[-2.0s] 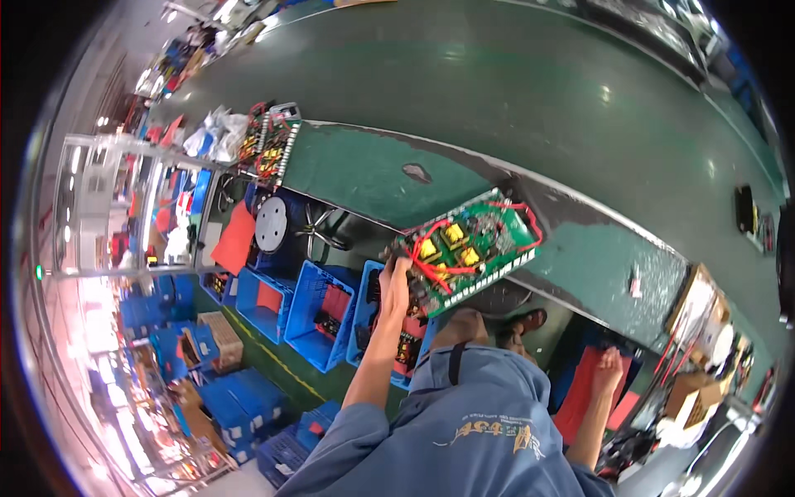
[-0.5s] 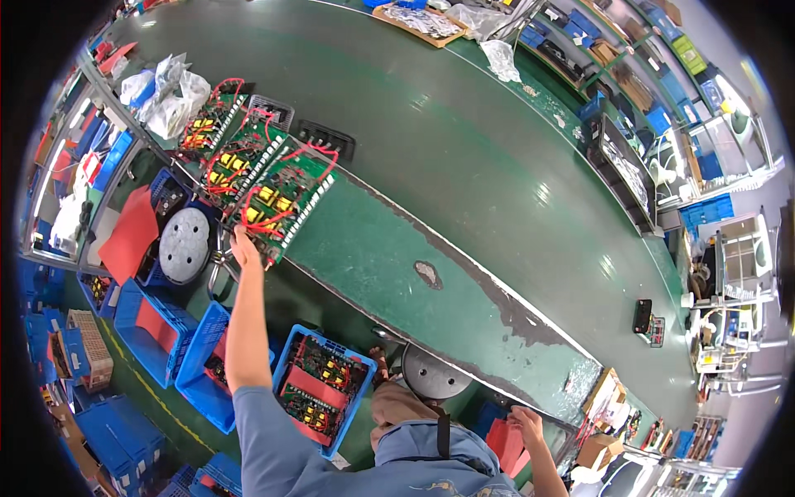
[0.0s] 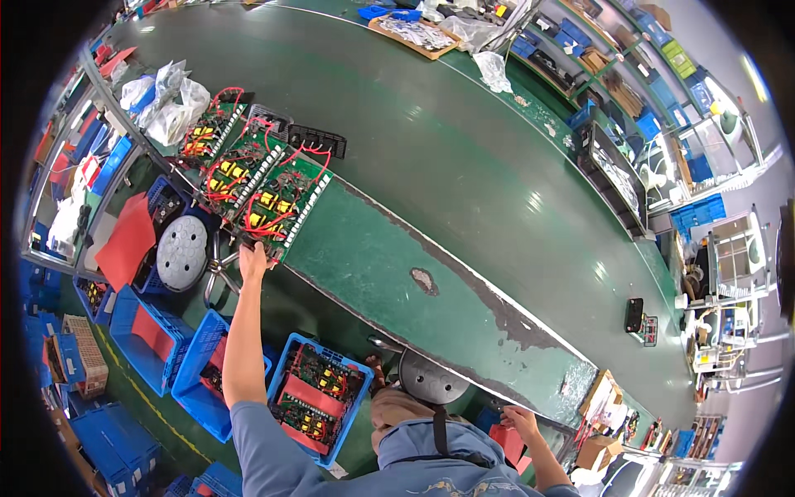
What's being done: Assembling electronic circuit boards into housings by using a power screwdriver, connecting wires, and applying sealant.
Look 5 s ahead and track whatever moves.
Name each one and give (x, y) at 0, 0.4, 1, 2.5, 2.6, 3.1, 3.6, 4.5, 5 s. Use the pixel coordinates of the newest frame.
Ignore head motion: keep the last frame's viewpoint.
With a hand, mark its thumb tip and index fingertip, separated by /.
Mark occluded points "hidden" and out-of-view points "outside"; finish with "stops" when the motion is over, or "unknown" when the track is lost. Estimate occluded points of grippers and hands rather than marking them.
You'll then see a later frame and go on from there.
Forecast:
green circuit board with yellow transformers and red wires: (283, 203) (252, 209) stops
green circuit board with yellow transformers and red wires: (641, 322) (641, 322) (641, 322) (650, 305) (655, 319) (518, 414) (484, 381) stops
thin red fan wire with white connector: hidden hidden hidden hidden hidden hidden hidden (473, 399) (503, 338)
thin red fan wire with white connector: hidden hidden hidden hidden hidden hidden (551, 351) (502, 407) (550, 399)
left hand: (254, 242)/(249, 244) (234, 260)/(227, 254) (435, 377)/(434, 352) (444, 376)/(440, 353) (444, 376)/(441, 356) (400, 387)/(403, 381) (468, 374)/(471, 368) (466, 428)/(465, 427) (501, 351)/(499, 348)
right hand: (503, 409)/(500, 409) (495, 408)/(491, 409) (582, 354)/(580, 352) (670, 301)/(664, 306) (680, 322)/(675, 321) (543, 393)/(541, 390) (529, 385)/(536, 374) (474, 448)/(469, 445) (519, 385)/(515, 381)

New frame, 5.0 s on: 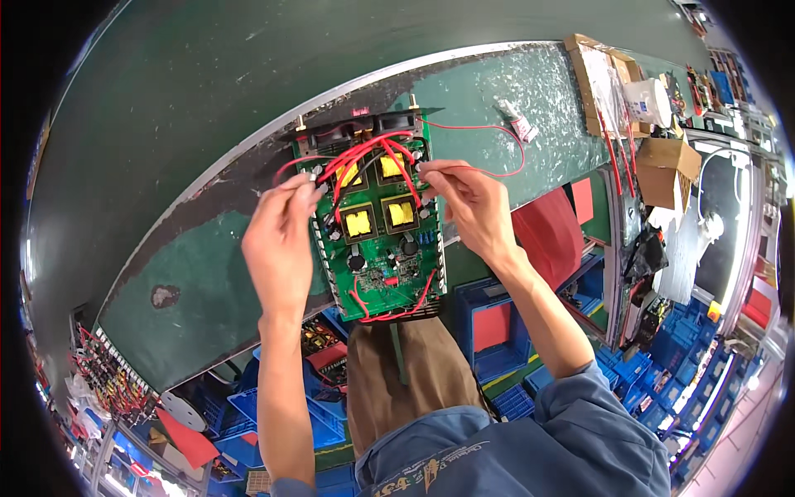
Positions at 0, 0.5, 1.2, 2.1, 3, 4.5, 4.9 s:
thin red fan wire with white connector: (283, 168) (279, 161) (314, 179) hidden hidden (365, 232) (363, 258)
thin red fan wire with white connector: (519, 147) (507, 148) (494, 165) (417, 246) (417, 246) hidden (415, 267)
left hand: (300, 190)/(306, 180) (316, 178)/(331, 186) (323, 236)/(321, 210) (411, 164)/(380, 138) (392, 180)/(394, 143) (356, 282)/(345, 275) (368, 327)/(377, 319)
right hand: (430, 177)/(420, 172) (404, 197)/(404, 179) (427, 247)/(426, 225) (401, 130)/(406, 96) (431, 158)/(410, 135) (420, 275)/(433, 270) (416, 363)/(410, 358)

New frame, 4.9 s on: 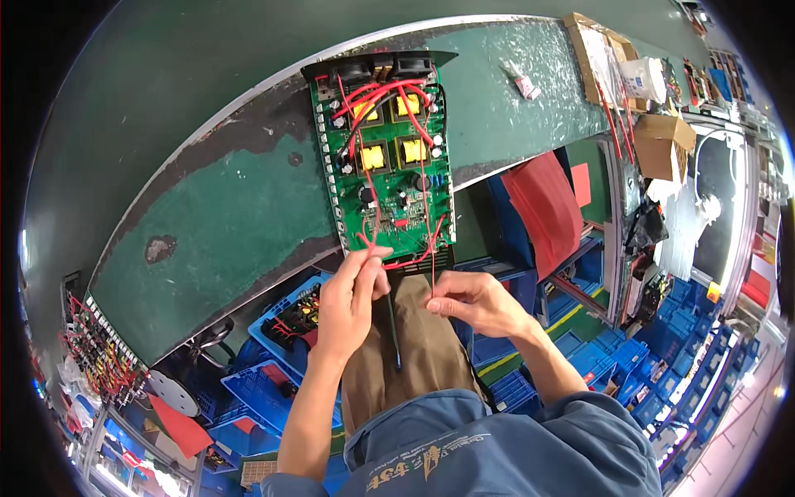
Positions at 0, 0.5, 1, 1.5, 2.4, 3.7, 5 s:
thin red fan wire with white connector: (373, 193) (355, 187) (359, 192) (386, 157) (336, 205) (385, 184) (420, 140)
thin red fan wire with white connector: (426, 199) (423, 190) (409, 187) (428, 155) (416, 161) (395, 163) hidden
left hand: (376, 264)/(385, 260) (385, 287)/(388, 284) (371, 280)/(375, 289) (367, 212)/(353, 209) (303, 232)/(307, 232) (358, 309)/(354, 296) (296, 222)/(294, 217)
right hand: (427, 305)/(419, 302) (393, 293)/(390, 283) (390, 287)/(387, 278) (390, 209)/(389, 198) (384, 209)/(381, 201) (387, 300)/(372, 290) (382, 208)/(381, 205)

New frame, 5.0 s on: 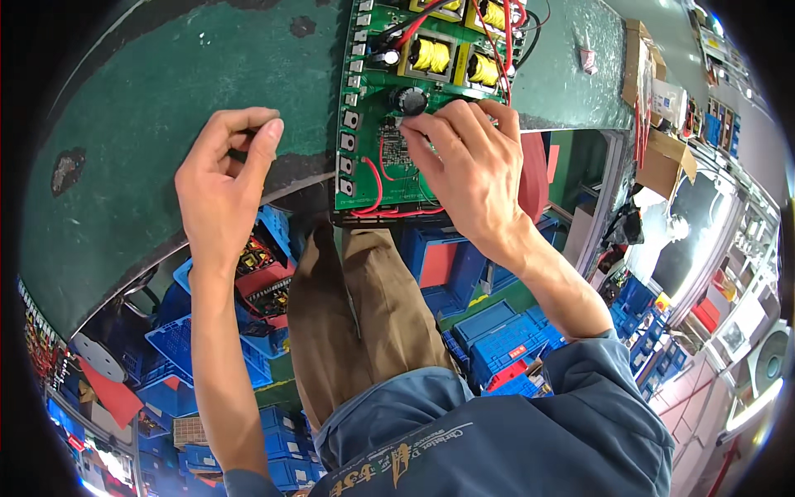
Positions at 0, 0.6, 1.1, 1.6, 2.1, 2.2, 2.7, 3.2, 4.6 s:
small white sealant tube: (586, 56) (586, 56) (586, 56) (586, 56) (586, 56) (586, 56) (586, 56) (586, 56) (424, 165)
thin red fan wire with white connector: (499, 62) (505, 66) (503, 76) (503, 81) (498, 84) (498, 83) (472, 78) hidden (413, 73)
left hand: (271, 127)/(268, 121) (274, 125)/(270, 119) (268, 132)/(264, 124) (262, 143)/(260, 131) (262, 150)/(258, 136) (264, 152)/(262, 137) (258, 157)/(258, 144) (248, 146)/(248, 142) (252, 130)/(248, 128)
right hand: (407, 133)/(412, 127) (412, 134)/(415, 127) (411, 137)/(410, 126) (408, 141)/(416, 133) (404, 142)/(416, 131) (401, 145)/(414, 132) (401, 143)/(413, 129) (402, 131)/(418, 125) (411, 188)/(428, 164)

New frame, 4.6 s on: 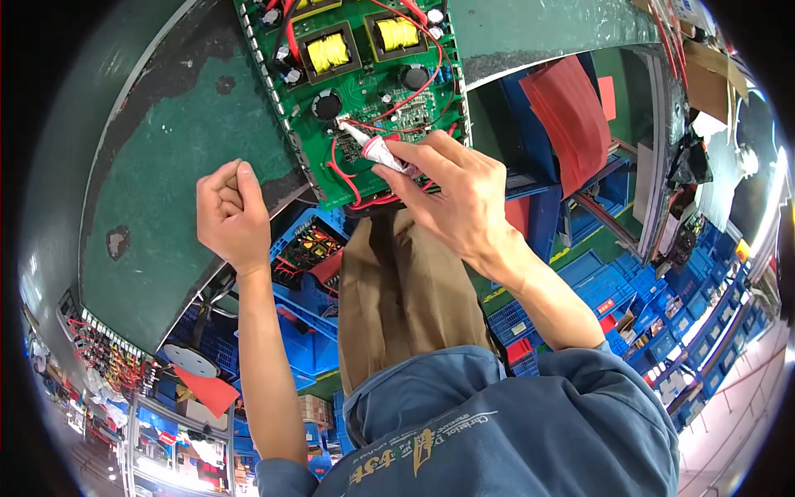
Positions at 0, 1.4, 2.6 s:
small white sealant tube: (380, 150) (394, 176) outside
left hand: (241, 166)/(237, 166) (246, 168)/(241, 166) (279, 181)/(284, 170)
right hand: (385, 173)/(389, 146) (403, 176)/(388, 182) (477, 126)/(460, 131)

